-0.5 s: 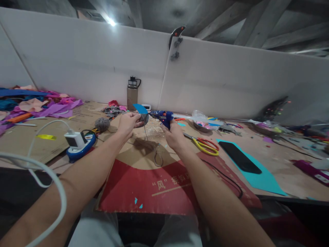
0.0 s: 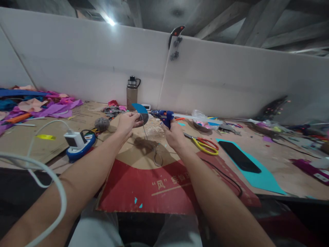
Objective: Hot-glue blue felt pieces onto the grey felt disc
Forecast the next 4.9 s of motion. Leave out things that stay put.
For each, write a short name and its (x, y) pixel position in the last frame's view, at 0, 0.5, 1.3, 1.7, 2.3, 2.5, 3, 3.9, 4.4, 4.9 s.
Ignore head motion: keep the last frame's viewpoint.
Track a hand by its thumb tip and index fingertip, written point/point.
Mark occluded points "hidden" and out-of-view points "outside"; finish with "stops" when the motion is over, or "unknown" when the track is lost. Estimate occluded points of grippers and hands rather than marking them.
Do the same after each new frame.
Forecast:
grey crescent with blue felt tip and trailing yarn: (142, 114) (145, 114) (153, 118) (154, 119) (154, 119) (154, 119) (155, 121) (157, 120) stops
blue hot glue gun: (166, 117) (165, 129) (161, 130) stops
left hand: (141, 114)/(140, 116) (143, 115)/(141, 116) (152, 118)/(150, 119) (152, 119)/(149, 121) (152, 119)/(150, 121) (152, 119)/(151, 120) (153, 120)/(154, 121) stops
right hand: (162, 123)/(164, 118) (166, 129)/(170, 132) (161, 118)/(160, 120) (162, 119)/(162, 121) (161, 120)/(161, 121) (161, 120)/(162, 122) (160, 121)/(161, 123) (158, 121)/(158, 121) (160, 119)/(163, 123) (160, 120)/(162, 124)

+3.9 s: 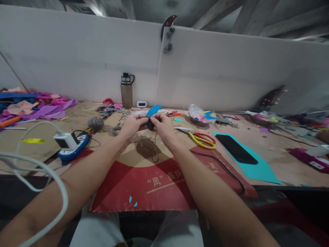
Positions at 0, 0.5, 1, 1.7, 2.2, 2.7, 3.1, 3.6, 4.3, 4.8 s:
grey crescent with blue felt tip and trailing yarn: (151, 117) (153, 118) (152, 118) (134, 110) (128, 103) (136, 107) (134, 107) (138, 111) stops
blue hot glue gun: (156, 127) (156, 127) (156, 127) (156, 127) (156, 127) (160, 127) (169, 107) (158, 112) stops
left hand: (151, 119)/(150, 118) (150, 119)/(149, 119) (149, 117)/(149, 118) (132, 108)/(132, 109) (124, 103)/(123, 104) (132, 105)/(131, 106) (130, 107)/(129, 107) (136, 109)/(135, 110) stops
right hand: (152, 117)/(152, 118) (154, 116)/(158, 120) (154, 117)/(156, 121) (147, 125)/(144, 129) (141, 141)/(140, 148) (162, 132)/(164, 133) (164, 120)/(165, 113) (155, 122)/(155, 111) stops

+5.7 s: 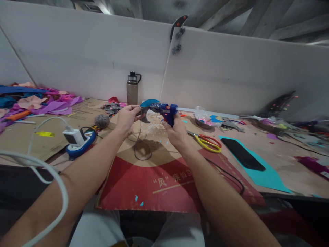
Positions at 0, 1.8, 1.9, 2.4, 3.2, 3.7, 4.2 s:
grey crescent with blue felt tip and trailing yarn: (144, 108) (146, 109) (148, 109) (150, 111) (152, 111) stops
blue hot glue gun: (168, 111) (175, 131) (175, 131) (175, 131) (175, 131) (175, 131) hidden
left hand: (142, 107)/(141, 107) (144, 108)/(144, 108) (145, 110)/(146, 109) (147, 111)/(148, 110) (148, 110)/(148, 107) (149, 110)/(148, 109) (149, 110)/(148, 110)
right hand: (164, 121)/(166, 110) (170, 122)/(172, 125) (163, 118)/(165, 120) (151, 115)/(149, 113) (152, 118)/(147, 112) (153, 118)/(148, 113) (158, 115)/(156, 116)

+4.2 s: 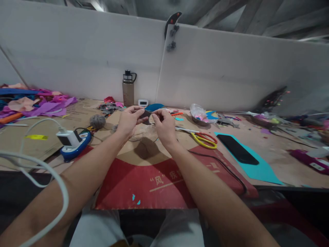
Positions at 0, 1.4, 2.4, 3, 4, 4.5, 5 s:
left hand: (145, 109)/(144, 110) (145, 112)/(145, 110) (147, 111)/(147, 110) (155, 118)/(155, 114) (152, 119)/(152, 118) (149, 116)/(148, 116) (151, 115)/(149, 116)
right hand: (154, 114)/(152, 115) (156, 113)/(158, 116) (156, 114)/(159, 117) (155, 114)/(152, 114) (154, 118)/(150, 118) (154, 118)/(153, 118) (157, 116)/(161, 117)

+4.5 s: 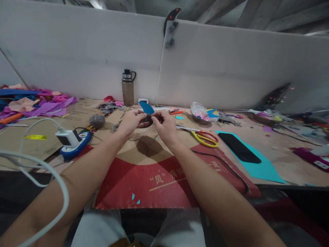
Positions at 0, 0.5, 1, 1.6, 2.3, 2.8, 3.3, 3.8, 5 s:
grey crescent with blue felt tip and trailing yarn: (148, 115) (150, 114) (135, 102) (138, 104) stops
left hand: (149, 114)/(148, 115) (150, 114)/(149, 115) (133, 103)/(131, 104) (137, 104)/(136, 106) (138, 106)/(135, 106) stops
right hand: (153, 117)/(152, 117) (156, 115)/(160, 115) (155, 125)/(156, 128) unknown

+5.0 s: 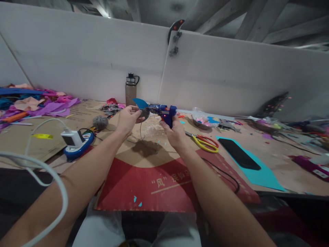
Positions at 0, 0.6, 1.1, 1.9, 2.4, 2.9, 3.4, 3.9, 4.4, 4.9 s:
grey crescent with blue felt tip and trailing yarn: (143, 108) (143, 108) (144, 110) (143, 108) (143, 108) (146, 109) (149, 114) stops
blue hot glue gun: (167, 113) (169, 111) (166, 113) (169, 112) (167, 125) (170, 132) (170, 132) (170, 132) (170, 132) hidden
left hand: (142, 110)/(139, 109) (141, 110)/(138, 108) (143, 111)/(140, 110) (142, 110)/(139, 109) (142, 110)/(139, 109) (142, 113)/(143, 111) (149, 114)/(147, 112) (150, 114)/(148, 114) (152, 116)/(151, 116) (149, 115)/(148, 114)
right hand: (162, 121)/(162, 114) (165, 119)/(166, 111) (161, 121)/(162, 111) (165, 120)/(166, 113) (166, 129)/(168, 130) (142, 117)/(149, 115) (156, 115)/(156, 116) (158, 114)/(157, 114) (159, 115)/(160, 118) (157, 114)/(157, 116)

